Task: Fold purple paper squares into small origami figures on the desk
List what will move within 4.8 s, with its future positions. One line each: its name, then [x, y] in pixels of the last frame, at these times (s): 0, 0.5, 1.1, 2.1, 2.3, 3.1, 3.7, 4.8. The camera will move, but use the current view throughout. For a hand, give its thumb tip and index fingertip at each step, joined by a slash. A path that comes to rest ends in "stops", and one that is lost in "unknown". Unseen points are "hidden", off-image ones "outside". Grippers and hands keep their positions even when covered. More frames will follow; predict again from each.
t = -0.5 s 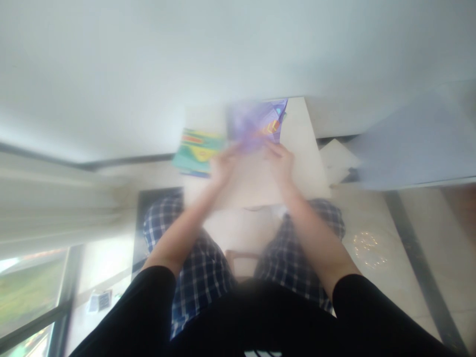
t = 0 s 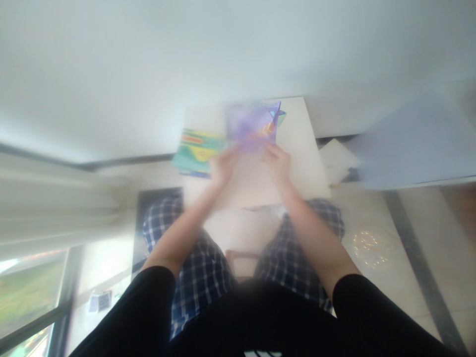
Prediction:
purple origami paper: [254, 127] [250, 130] [248, 131] [250, 138] [251, 136] [247, 128] [256, 130] [252, 139]
left hand: [236, 154]/[237, 146] [240, 157]/[241, 148] [238, 159]/[239, 151] [244, 163]/[243, 156] [243, 161]/[241, 159] [234, 154]/[237, 146] [243, 159]/[247, 152] [235, 149]/[229, 141]

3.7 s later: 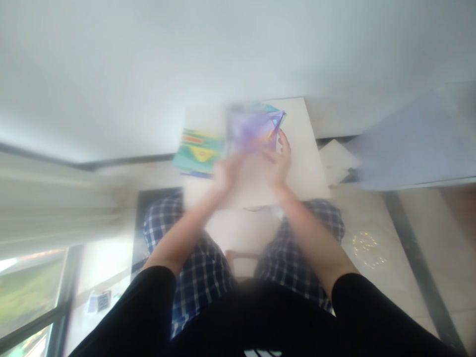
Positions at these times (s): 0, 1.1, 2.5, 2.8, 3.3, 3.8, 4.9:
purple origami paper: [256, 130] [253, 140] [244, 151] [244, 144] [244, 145] [253, 155] [247, 152]
left hand: [244, 160]/[247, 152] [235, 149]/[229, 141] [233, 148]/[230, 139] [232, 147]/[226, 137] [230, 146]/[234, 147] [246, 164]/[248, 155] [239, 150]/[232, 148]
right hand: [261, 151]/[259, 142] [257, 151]/[269, 135] [254, 156]/[258, 144] [256, 155]/[261, 146] [259, 153]/[263, 138] [256, 156]/[263, 140] [251, 155]/[252, 151]

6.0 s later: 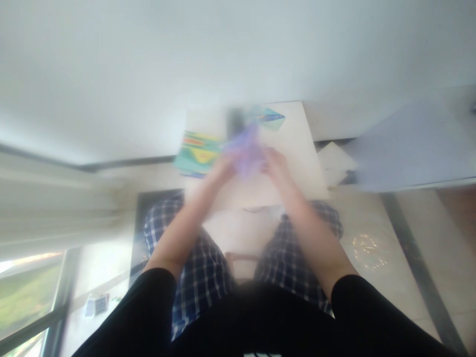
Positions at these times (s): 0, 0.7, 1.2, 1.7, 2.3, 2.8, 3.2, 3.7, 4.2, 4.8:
purple origami paper: [245, 151] [247, 158] [250, 158] [248, 154] [246, 158] [245, 159] [247, 161] [250, 163] [247, 164] [248, 168]
left hand: [246, 151]/[249, 149] [241, 154]/[242, 150] [247, 163]/[245, 144] [238, 155]/[234, 145] [241, 155]/[236, 158] [242, 154]/[236, 157] [244, 157]/[242, 154] [246, 161]/[249, 159] [243, 158]/[244, 158] [246, 159]/[244, 154]
right hand: [261, 145]/[261, 154] [249, 157]/[252, 156] [253, 156]/[257, 148] [257, 162]/[255, 150] [253, 154]/[261, 144] [253, 160]/[255, 152] [254, 159]/[256, 158] [254, 160]/[255, 153] [254, 160]/[255, 158] [257, 158]/[253, 160]

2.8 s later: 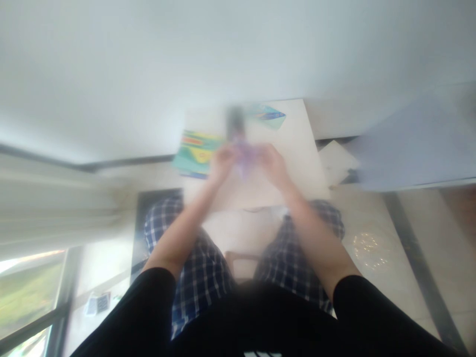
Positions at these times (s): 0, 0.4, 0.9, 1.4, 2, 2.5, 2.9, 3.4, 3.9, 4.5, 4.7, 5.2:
purple origami paper: [245, 158] [247, 160] [250, 162] [247, 163] [248, 167] [247, 165] [253, 176] [255, 182] [258, 187] [260, 189] [253, 190] [263, 193]
left hand: [242, 153]/[236, 155] [243, 156]/[242, 153] [245, 160]/[249, 158] [242, 157]/[244, 157] [246, 158]/[244, 152] [243, 155]/[239, 144] [247, 159]/[246, 154] [247, 164]/[247, 161] [248, 165]/[247, 169] [249, 166]/[246, 166] [247, 167]/[245, 169] [247, 166]/[249, 168]
right hand: [252, 159]/[255, 150] [254, 158]/[256, 157] [254, 159]/[255, 152] [253, 159]/[255, 157] [257, 157]/[253, 159] [253, 160]/[254, 153] [253, 157]/[251, 157] [251, 161]/[252, 161] [250, 164]/[251, 165] [250, 166]/[252, 167] stops

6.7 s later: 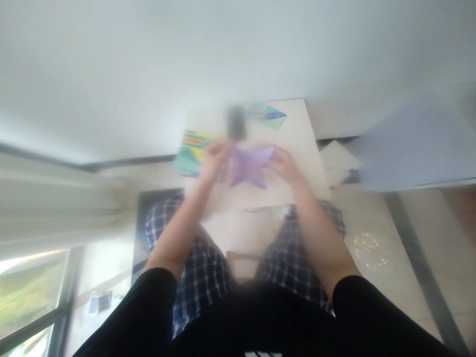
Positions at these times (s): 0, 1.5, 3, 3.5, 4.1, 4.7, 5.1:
purple origami paper: [248, 166] [258, 181] [256, 178] [256, 175] [258, 176] [257, 180] [255, 180]
left hand: [232, 145]/[231, 147] [247, 162]/[247, 163] [247, 162]/[246, 160] [247, 161]/[246, 161] [249, 165]/[247, 168] [250, 165]/[248, 166] [251, 167]/[251, 163]
right hand: [261, 163]/[257, 150] [254, 160]/[253, 164] [259, 156]/[257, 154] [254, 162]/[257, 163] [260, 161]/[253, 161] [253, 167]/[251, 164] [252, 169]/[251, 166]

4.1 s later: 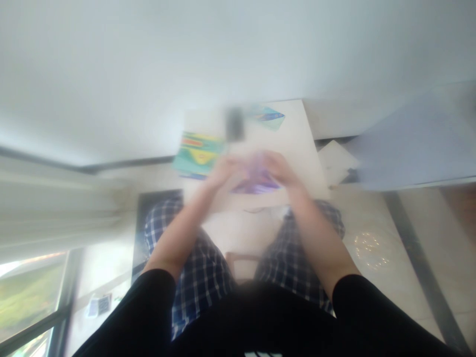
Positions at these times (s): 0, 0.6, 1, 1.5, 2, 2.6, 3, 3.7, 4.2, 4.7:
purple origami paper: [257, 177] [256, 180] [254, 180] [246, 174] [252, 176] [245, 169] [250, 160] [245, 151] [253, 147] [253, 148]
left hand: [248, 166]/[246, 168] [248, 166]/[247, 167] [250, 168]/[249, 164] [245, 157]/[241, 155] [245, 163]/[245, 165] [239, 150]/[237, 155] [238, 147]/[231, 153] [233, 144]/[231, 136] [247, 161]/[239, 144] [243, 163]/[245, 160]
right hand: [258, 162]/[251, 162] [252, 167]/[250, 165] [251, 169]/[250, 167] [255, 163]/[250, 155] [251, 170]/[249, 166] [253, 168]/[248, 159] [246, 174]/[241, 157] [254, 160]/[251, 149] [256, 153]/[256, 155] [254, 157]/[258, 146]

